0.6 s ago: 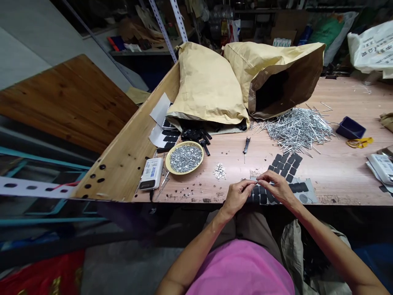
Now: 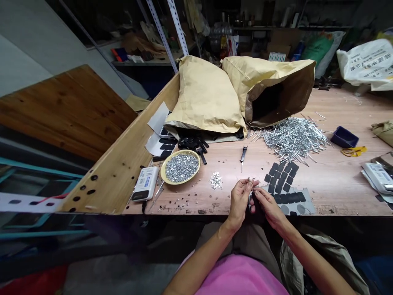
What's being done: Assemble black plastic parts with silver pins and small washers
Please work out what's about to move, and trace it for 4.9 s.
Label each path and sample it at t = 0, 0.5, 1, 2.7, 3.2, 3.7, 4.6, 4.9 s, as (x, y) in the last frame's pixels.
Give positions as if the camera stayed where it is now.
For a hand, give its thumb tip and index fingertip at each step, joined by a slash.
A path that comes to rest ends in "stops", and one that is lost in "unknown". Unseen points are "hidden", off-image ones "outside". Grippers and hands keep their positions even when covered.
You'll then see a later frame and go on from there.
black plastic part with silver pin: (244, 154) (244, 154) (244, 154) (244, 154) (235, 201) (202, 204) (221, 199) (225, 198)
left hand: (252, 182)/(252, 183) (255, 185)/(251, 183) (236, 192)/(232, 188) (241, 165)/(240, 165) (245, 199)/(242, 205) (202, 193)/(208, 196) (219, 194)/(226, 191) (223, 198)/(230, 192)
right hand: (253, 191)/(246, 193) (295, 173)/(292, 175) (293, 176)/(293, 181) unknown

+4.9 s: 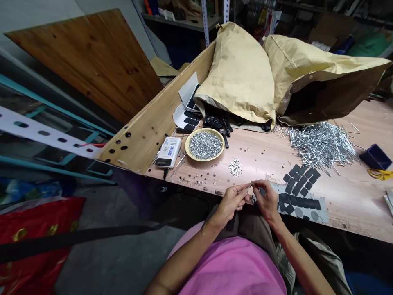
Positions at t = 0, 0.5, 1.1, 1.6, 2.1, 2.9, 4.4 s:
black plastic part with silver pin: (251, 189) (256, 200) (257, 196) (261, 199) (268, 198) hidden hidden
left hand: (252, 189)/(252, 184) (259, 199)/(259, 199) (254, 195)/(258, 197) (258, 199)/(262, 201) (266, 196)/(266, 199) (271, 191)/(266, 184) (254, 191)/(251, 184)
right hand: (253, 185)/(253, 184) (260, 194)/(253, 194) (261, 194)/(256, 194) (262, 191)/(264, 201) (272, 187)/(269, 195) (325, 184)/(320, 186) (317, 184)/(315, 186)

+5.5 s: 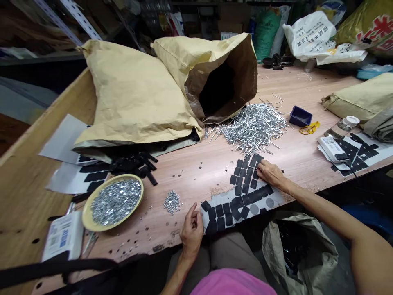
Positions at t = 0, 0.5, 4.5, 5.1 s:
bunch of black plastic parts: (142, 165) (142, 165) hidden (144, 191)
right hand: (258, 169)/(258, 172) (289, 212)/(287, 212) (197, 232)/(204, 222) (150, 142)/(152, 142)

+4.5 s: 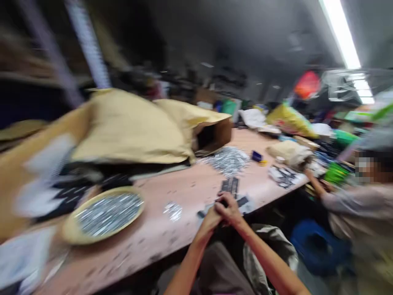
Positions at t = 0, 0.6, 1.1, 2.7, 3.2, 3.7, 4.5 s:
bunch of black plastic parts: hidden (151, 191) (160, 181) (152, 192) (197, 186) (238, 203) (223, 199)
right hand: (210, 207)/(212, 204) (149, 165)/(147, 166) (181, 170)/(176, 174) (125, 167)/(127, 162) (200, 193)/(198, 182) (244, 212)/(239, 200) (246, 209)/(242, 193)

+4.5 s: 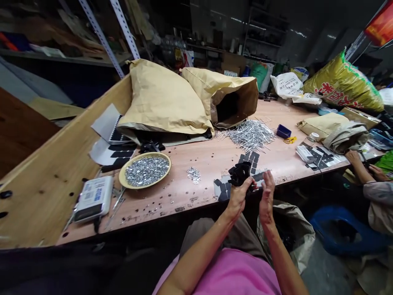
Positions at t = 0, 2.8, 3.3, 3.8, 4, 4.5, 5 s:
bunch of black plastic parts: (241, 174) hidden hidden (233, 170) (230, 170) (226, 169) (234, 170)
silver pin: hidden hidden hidden hidden hidden (261, 148) (251, 155)
right hand: (267, 189)/(265, 170) (245, 190)/(244, 187) unknown

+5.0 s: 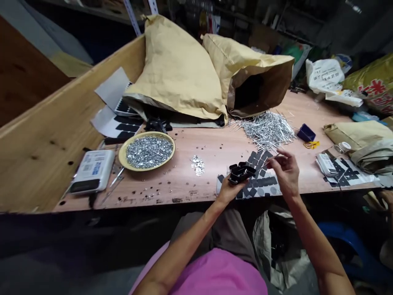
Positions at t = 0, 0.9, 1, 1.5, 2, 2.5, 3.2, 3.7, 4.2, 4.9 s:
bunch of black plastic parts: (241, 172) (238, 173) (231, 161) (245, 176) (239, 175) (233, 162) (238, 166) (240, 165) (232, 154) (194, 125)
silver pin: hidden hidden (277, 152) (261, 157) hidden hidden hidden hidden hidden hidden
silver pin: hidden hidden hidden hidden (277, 146) (277, 148) (244, 161) (251, 154) hidden hidden
silver pin: hidden hidden hidden hidden hidden hidden hidden hidden (250, 144) (237, 163)
left hand: (249, 179)/(246, 174) (246, 173)/(243, 171) (242, 169)/(239, 167) (248, 182)/(247, 178) (245, 176)/(243, 174) (240, 168)/(237, 165) (243, 173)/(241, 166) (242, 169)/(240, 164) (239, 156)/(236, 155) (214, 132)/(210, 129)
right hand: (271, 158)/(275, 149) (278, 155)/(275, 155) (279, 154)/(276, 154) (263, 156)/(271, 150) (276, 142)/(274, 147) (276, 150)/(274, 151) (244, 164)/(243, 165) (253, 155)/(248, 154) (255, 138)/(253, 140) (236, 160)/(237, 162)

